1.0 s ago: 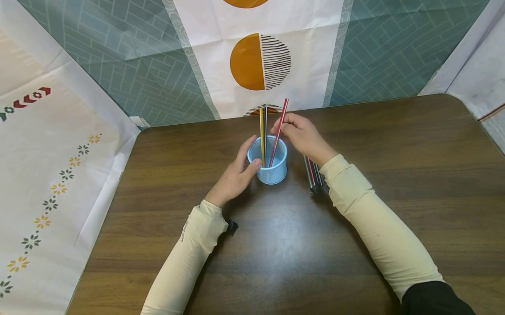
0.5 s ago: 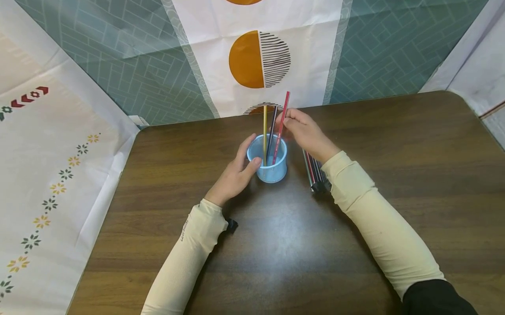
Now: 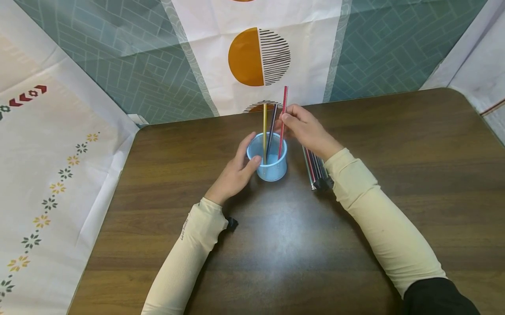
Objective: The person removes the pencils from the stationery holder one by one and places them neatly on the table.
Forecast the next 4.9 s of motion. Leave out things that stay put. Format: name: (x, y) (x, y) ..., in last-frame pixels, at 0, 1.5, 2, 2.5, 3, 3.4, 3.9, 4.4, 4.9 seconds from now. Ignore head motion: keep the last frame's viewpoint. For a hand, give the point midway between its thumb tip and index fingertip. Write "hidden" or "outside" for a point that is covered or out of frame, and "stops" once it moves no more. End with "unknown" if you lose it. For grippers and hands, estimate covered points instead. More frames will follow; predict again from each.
red pencil: (282, 123) (323, 107) (336, 139) (336, 148) (331, 144) (334, 148) (334, 152) (333, 152) (327, 154)
right hand: (279, 118) (320, 96) (329, 128) (330, 138) (326, 133) (329, 136) (328, 140) (330, 141) (326, 142)

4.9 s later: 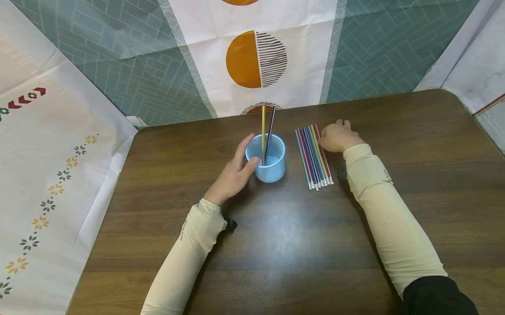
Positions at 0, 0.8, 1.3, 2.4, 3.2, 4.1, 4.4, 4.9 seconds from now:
dark purple striped pencil: (269, 136) (269, 136) (269, 136) (269, 136) (274, 138) (278, 135) (281, 132) (290, 122)
right hand: (323, 143) (323, 143) (322, 142) (269, 123) (271, 129) (280, 124) (284, 120) (296, 110)

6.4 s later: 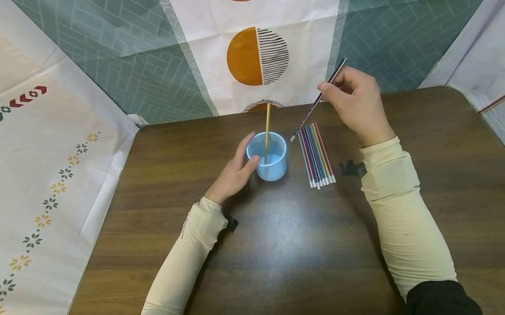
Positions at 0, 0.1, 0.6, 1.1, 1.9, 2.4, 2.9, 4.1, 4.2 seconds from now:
dark purple striped pencil: (319, 100) (322, 99) (337, 94) (345, 104) (339, 140) (335, 144) (333, 147) (330, 153) (330, 153)
right hand: (321, 89) (324, 88) (341, 86) (352, 89) (342, 125) (336, 129) (333, 132) (328, 137) (327, 137)

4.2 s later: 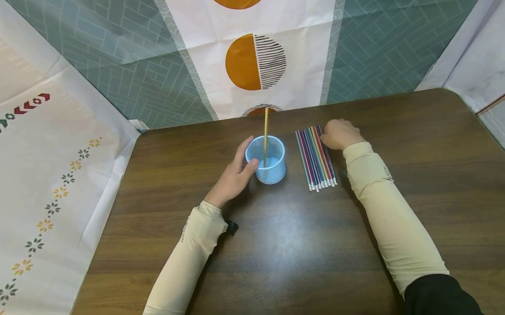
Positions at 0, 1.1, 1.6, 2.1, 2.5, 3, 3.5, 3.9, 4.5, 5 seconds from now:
yellow pencil: (266, 138) (266, 138) (266, 139) (266, 139) (269, 133) (282, 126) (283, 125) (285, 123) (297, 116) (308, 116)
right hand: (325, 140) (304, 124) (274, 127) (277, 129) (285, 118) (297, 109) (299, 107) (301, 105) (312, 92) (322, 90)

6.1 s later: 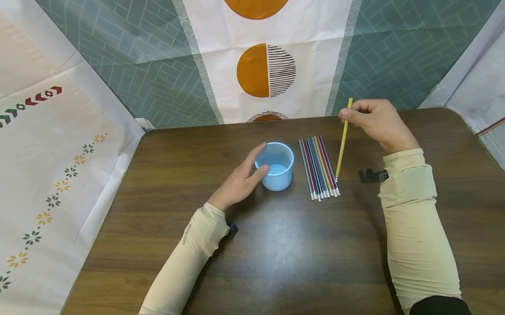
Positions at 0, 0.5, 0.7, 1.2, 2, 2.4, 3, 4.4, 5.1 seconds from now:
yellow pencil: (344, 140) (344, 154) (342, 157) (345, 168) (343, 173) (344, 174) (342, 167) (332, 164) (332, 164)
right hand: (340, 118) (341, 132) (337, 136) (336, 147) (334, 153) (339, 158) (339, 159) (331, 155) (332, 154)

